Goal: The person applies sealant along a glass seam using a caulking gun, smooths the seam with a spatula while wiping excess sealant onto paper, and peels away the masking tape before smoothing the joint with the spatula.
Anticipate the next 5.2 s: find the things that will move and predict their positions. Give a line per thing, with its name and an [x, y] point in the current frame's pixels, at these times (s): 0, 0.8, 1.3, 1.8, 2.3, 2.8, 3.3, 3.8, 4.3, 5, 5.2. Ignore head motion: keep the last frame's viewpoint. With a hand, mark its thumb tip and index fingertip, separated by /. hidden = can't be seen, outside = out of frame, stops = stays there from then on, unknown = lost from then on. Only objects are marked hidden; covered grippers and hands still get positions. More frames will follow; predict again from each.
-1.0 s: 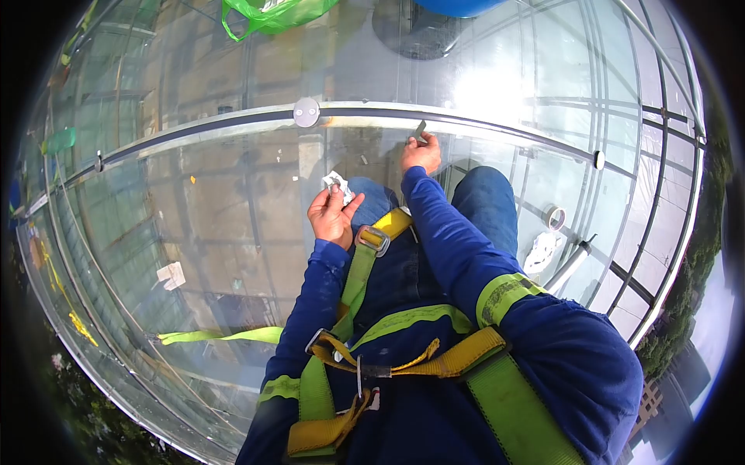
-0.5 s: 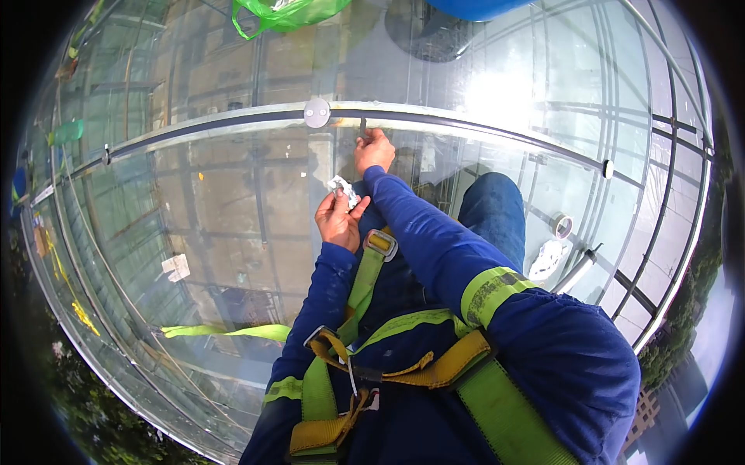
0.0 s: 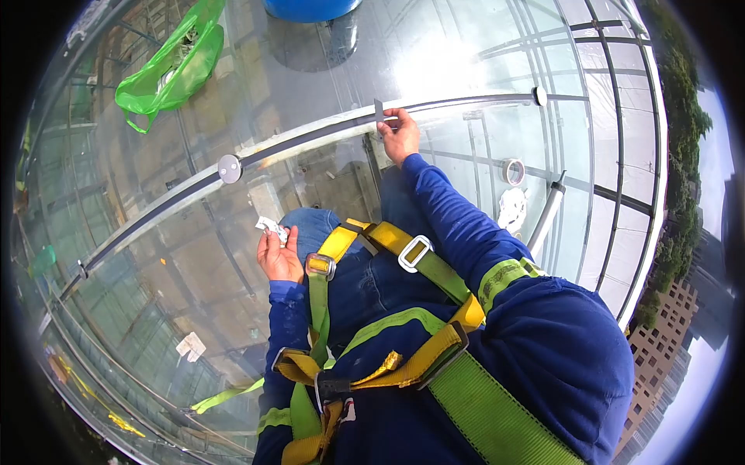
flat metal spatula blade: [380, 113] [497, 116] [498, 108] [532, 116] [534, 150] [583, 270] [553, 297] hidden hidden [523, 300] [520, 295]
small crumpled paper wad: [271, 228] [282, 215] [293, 206] [295, 204] [468, 148] [567, 278] [552, 327] [517, 317] [517, 293] [515, 302] [502, 293]
left hand: [269, 231]/[272, 226] [280, 217]/[281, 212] [291, 207]/[291, 203] [292, 202]/[290, 197] [470, 149]/[465, 145] [562, 297]/[568, 269] [537, 343]/[559, 322] [536, 329]/[534, 308] [529, 304]/[527, 287] [527, 305]/[524, 299] [513, 298]/[509, 288]
right hand: [379, 125]/[385, 116] [491, 123]/[496, 120] [494, 116]/[499, 113] [524, 122]/[526, 121] [534, 164]/[532, 155] [574, 275]/[585, 269] [554, 298]/[557, 293] [526, 305]/[526, 304] [530, 300]/[532, 296] [525, 301]/[524, 290] [526, 297]/[525, 284]

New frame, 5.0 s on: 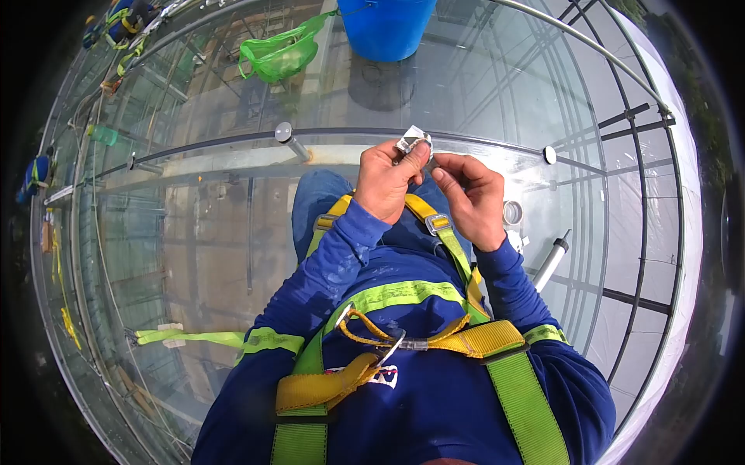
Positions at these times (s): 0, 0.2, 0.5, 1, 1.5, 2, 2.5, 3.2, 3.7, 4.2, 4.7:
flat metal spatula blade: [431, 160] [428, 158] [428, 156] [479, 158] [516, 207] stops
small crumpled paper wad: [413, 141] [402, 133] [389, 129] [306, 64] hidden hidden hidden hidden hidden hidden hidden
narrow dark spatula blade: hidden hidden hidden hidden hidden hidden [510, 261] [514, 248] [548, 158] stops
left hand: [426, 147]/[429, 154] [412, 137]/[416, 144] [399, 132]/[403, 139] [308, 64]/[304, 61] [294, 43]/[284, 35] [535, 97]/[532, 103] [631, 115]/[630, 140] [598, 111]/[603, 140] [484, 169]/[480, 169] [482, 165]/[479, 169] [483, 163]/[478, 166]
right hand: [438, 173]/[437, 162] [442, 175]/[441, 163] [443, 175]/[441, 165] [479, 164]/[478, 161] [514, 215]/[517, 214] [520, 215]/[524, 218] [522, 265]/[526, 265] [504, 252]/[508, 256] [546, 167]/[548, 166] stops

